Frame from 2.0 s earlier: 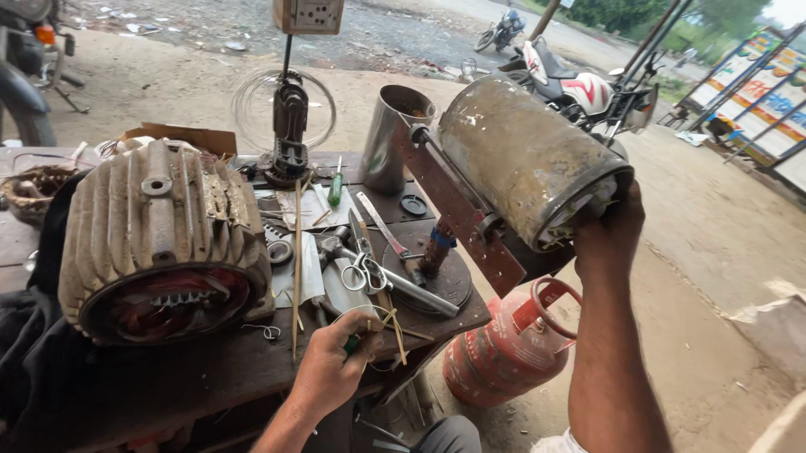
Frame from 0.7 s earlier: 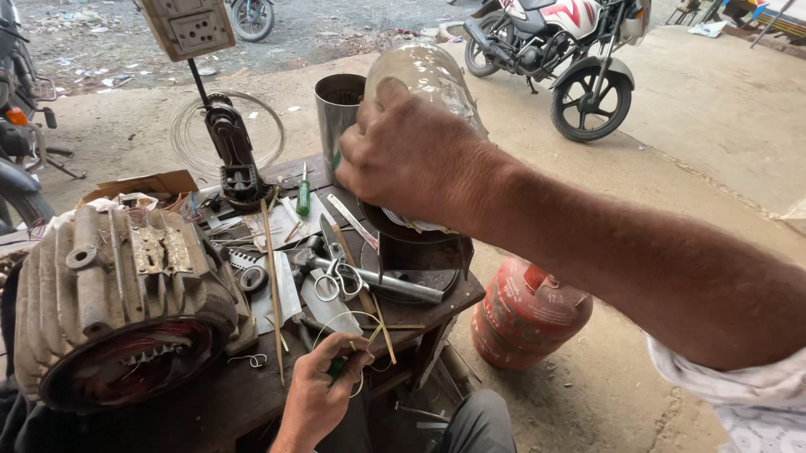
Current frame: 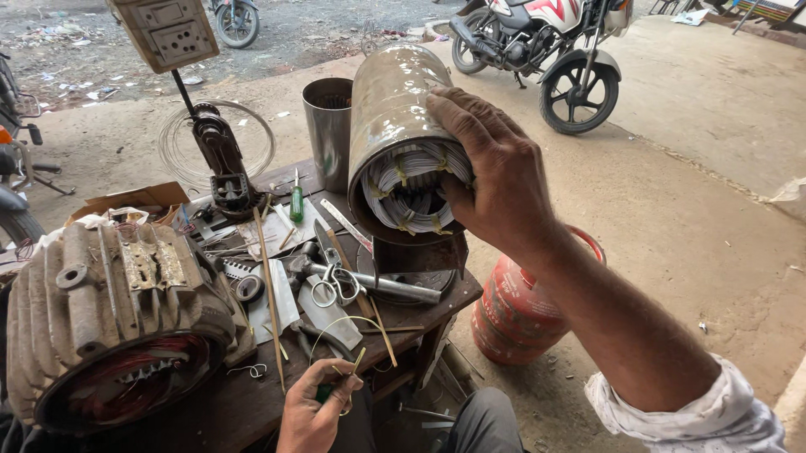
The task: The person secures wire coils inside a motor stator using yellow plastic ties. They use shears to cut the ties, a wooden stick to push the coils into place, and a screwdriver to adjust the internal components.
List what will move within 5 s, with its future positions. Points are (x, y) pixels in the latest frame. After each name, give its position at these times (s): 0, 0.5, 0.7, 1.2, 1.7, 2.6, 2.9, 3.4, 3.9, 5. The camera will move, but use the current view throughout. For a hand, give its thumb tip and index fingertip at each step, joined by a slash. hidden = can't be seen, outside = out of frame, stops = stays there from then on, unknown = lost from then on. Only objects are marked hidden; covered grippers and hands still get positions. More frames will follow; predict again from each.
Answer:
green-handled screwdriver: (325, 393) (323, 399) (322, 400) (352, 357) (326, 319) (380, 222) (419, 203) (425, 309) (416, 312) (416, 306)
yellow plastic tie: (343, 327) (337, 325) (345, 324) (392, 375) (462, 338) (468, 324) (464, 325) (478, 312) (459, 245) (445, 229)
left hand: (351, 380)/(352, 369) (347, 388)/(349, 378) (349, 386)/(348, 377) (383, 342)/(386, 329) (346, 327)/(343, 290) (407, 232)/(406, 189) (446, 220)/(448, 172) (454, 303)/(456, 271) (436, 319)/(445, 293) (442, 331)/(446, 307)
right hand: (447, 176)/(433, 100) (413, 140)/(358, 124) (428, 182)/(410, 110) (398, 384)/(385, 374) (472, 333)/(459, 321) (491, 337)/(485, 320) (485, 345)/(477, 328) (509, 325)/(516, 303) (474, 261)/(480, 245) (465, 235)/(466, 228)

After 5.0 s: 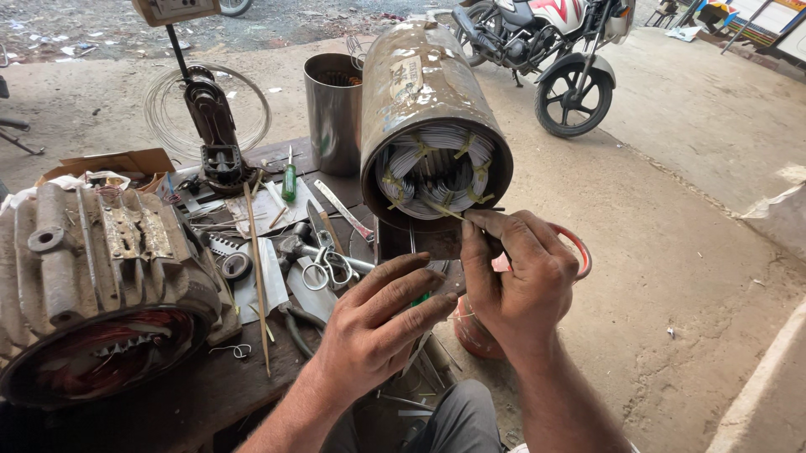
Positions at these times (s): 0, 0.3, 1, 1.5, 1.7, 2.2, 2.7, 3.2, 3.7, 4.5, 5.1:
green-handled screwdriver: (418, 292) (419, 293) (422, 293) (400, 297) (363, 247) (361, 271) (389, 277) (359, 308) (382, 261) (368, 272) (349, 284)
yellow plastic tie: (453, 215) (453, 216) (459, 214) (441, 212) (428, 301) (435, 307) (462, 232) (410, 244) (426, 250) (414, 250) (408, 247)
left hand: (442, 319)/(449, 295) (443, 320)/(452, 295) (441, 318)/(457, 296) (437, 307)/(425, 262) (395, 252)/(389, 223) (394, 246)/(383, 235) (394, 263)/(408, 249) (401, 290)/(389, 260) (404, 257)/(423, 200) (386, 244)/(383, 211) (395, 277)/(388, 231)
right hand: (473, 224)/(476, 216) (474, 223)/(476, 217) (474, 221)/(475, 213) (446, 222)/(448, 209) (444, 219)/(442, 199) (462, 214)/(454, 189) (472, 258)/(479, 225) (420, 277)/(408, 267) (428, 251)/(416, 268) (412, 289)/(400, 290) (434, 271)/(427, 248)

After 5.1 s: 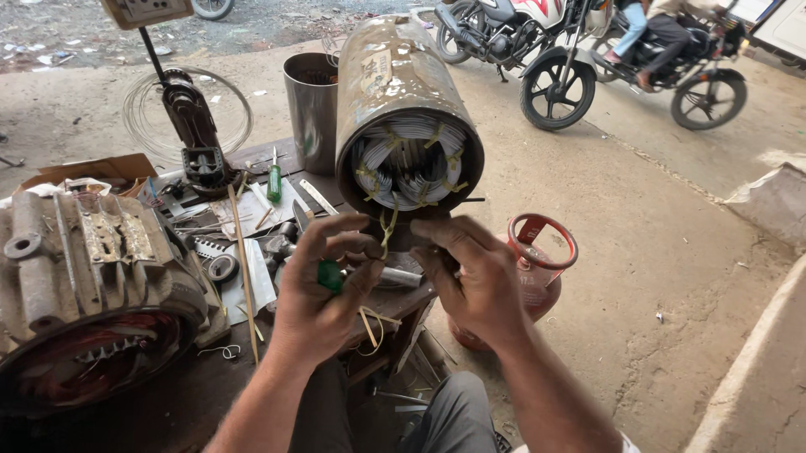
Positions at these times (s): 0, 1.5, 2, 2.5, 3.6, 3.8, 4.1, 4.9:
green-handled screwdriver: (330, 274) (363, 293) (374, 291) (388, 273) hidden hidden hidden (342, 237)
yellow plastic tie: (387, 237) (391, 224) (389, 227) (390, 212) (391, 225) (414, 220) (417, 221) (400, 220)
left hand: (375, 266)/(366, 222) (406, 294)/(399, 290) (413, 268)/(400, 286) (414, 257)/(401, 262) (431, 311)/(428, 287) (422, 313)/(421, 281) (405, 299)/(420, 275) (382, 234)/(395, 206)
right hand: (413, 259)/(405, 236) (413, 206)/(406, 202) (420, 207)/(412, 201) (430, 226)/(421, 224) (431, 225)/(416, 216) (440, 247)/(441, 234) (445, 247)/(444, 232) (419, 263)/(415, 253)

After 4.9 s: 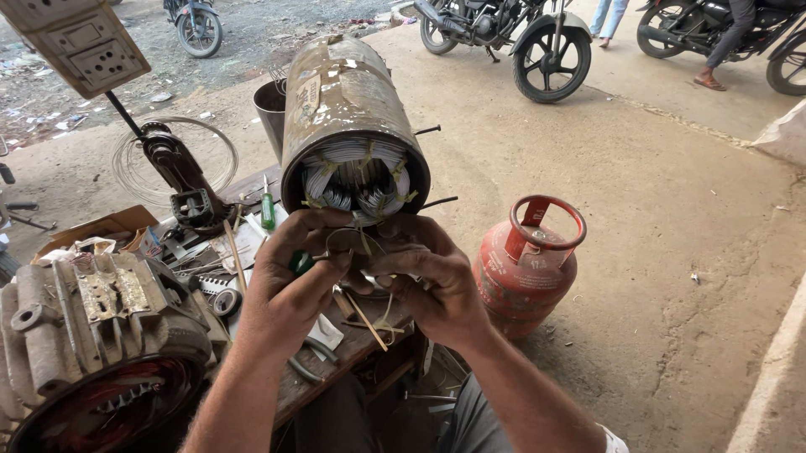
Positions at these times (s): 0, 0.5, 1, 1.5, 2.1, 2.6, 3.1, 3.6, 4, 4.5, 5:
green-handled screwdriver: (302, 263) (285, 266) (297, 276) (317, 273) (297, 279) (329, 311) hidden hidden hidden (239, 348) (276, 442)
yellow plastic tie: (356, 237) (337, 246) (355, 248) (348, 262) (378, 221) (410, 237) (400, 220) (368, 193) (392, 228) (364, 242) (379, 252)
left hand: (342, 253)/(350, 223) (319, 268)/(335, 233) (339, 266)/(338, 243) (365, 263)/(350, 245) (311, 249)/(309, 242) (344, 286)/(355, 257) (358, 294)/(382, 277) (345, 290)/(368, 273) (358, 277)/(378, 254) (273, 325)/(274, 313) (308, 410)/(303, 399)
right hand: (385, 276)/(374, 268) (378, 273)/(365, 263) (387, 273)/(369, 264) (380, 284)/(365, 273) (468, 208)/(472, 205) (518, 246)/(504, 255) (507, 215)/(491, 236) (488, 224)/(498, 243) (502, 239)/(496, 248) (421, 282)/(419, 287) (294, 301)/(305, 279)

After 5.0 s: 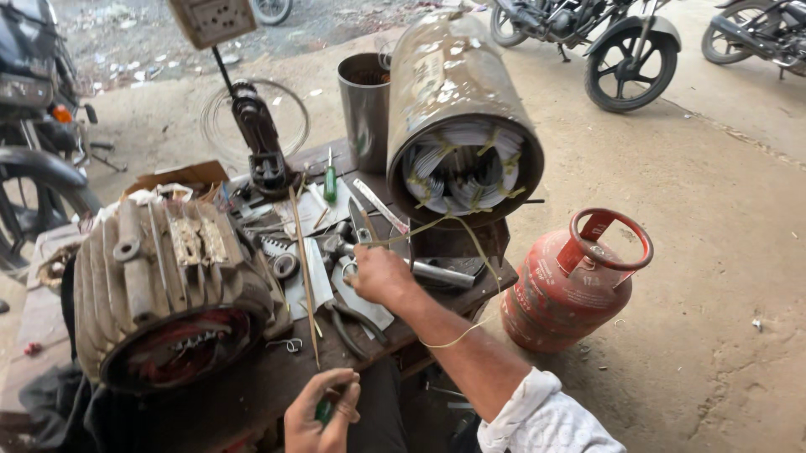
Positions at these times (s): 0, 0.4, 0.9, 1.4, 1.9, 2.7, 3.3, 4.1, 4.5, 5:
cylindrical motor stator with white coils: (461, 120) (461, 120) (461, 120) (443, 119) (431, 122) stops
rusty metal swivel stand: (456, 239) (456, 239) (456, 239) (457, 237) (431, 242) stops
green-handled screwdriver: (324, 410) (319, 385) (381, 234) (384, 246) (388, 258) (390, 280) (389, 280) (358, 266) (267, 244) (323, 199)
yellow plastic tie: (472, 239) (472, 239) (472, 239) (472, 239) (472, 239) (392, 234) (390, 235) (377, 231) hidden hidden
metal shears: (361, 239) (402, 272) (509, 360) (621, 350) (594, 318) (525, 266) (505, 271) (502, 273) (458, 369) (398, 290)
left hand: (356, 385)/(352, 374) (353, 360)/(347, 340) (434, 221)/(367, 167) (406, 174)/(366, 107) (436, 233)/(358, 189) (399, 252)/(354, 202) (402, 253)/(351, 202) (372, 241)/(325, 192) (280, 227)/(237, 192) (386, 201)/(313, 122)
right hand: (350, 276)/(363, 257) (406, 278)/(405, 273) (531, 411)/(535, 391) (589, 387)/(600, 365) (572, 370)/(562, 326) (589, 294)/(582, 308) (569, 293)/(556, 318) (561, 321)/(551, 326) (463, 400)/(482, 389) (417, 300)/(417, 288)

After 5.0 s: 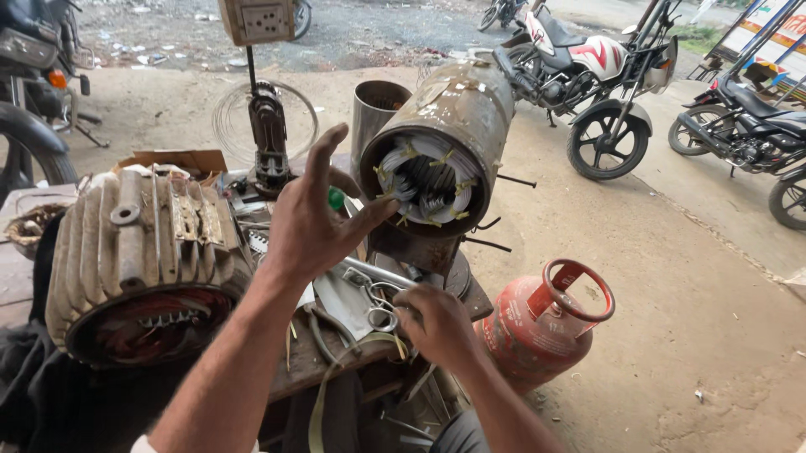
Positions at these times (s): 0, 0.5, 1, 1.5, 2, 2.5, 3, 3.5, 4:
cylindrical motor stator with white coils: (438, 148) (451, 140) (448, 142) (446, 148) (464, 146) (463, 139) (462, 143) (460, 139) (460, 131)
green-handled screwdriver: (335, 199) (348, 191) (360, 184) (371, 178) (379, 184) (388, 191) (398, 199) hidden hidden
left hand: (393, 210)/(339, 128) (409, 164)/(403, 102) (411, 173)/(405, 99) (406, 186)/(408, 110) (439, 195)/(425, 114) (446, 202)/(428, 117) (437, 194)/(415, 122) (465, 168)/(471, 108) (450, 157)/(462, 125)
right hand: (399, 313)/(400, 302) (425, 178)/(504, 141) (454, 190)/(516, 145) (461, 196)/(508, 151) (484, 228)/(531, 197) (466, 232)/(470, 178) (463, 245)/(455, 200) (498, 178)/(516, 131) (503, 171)/(513, 138)

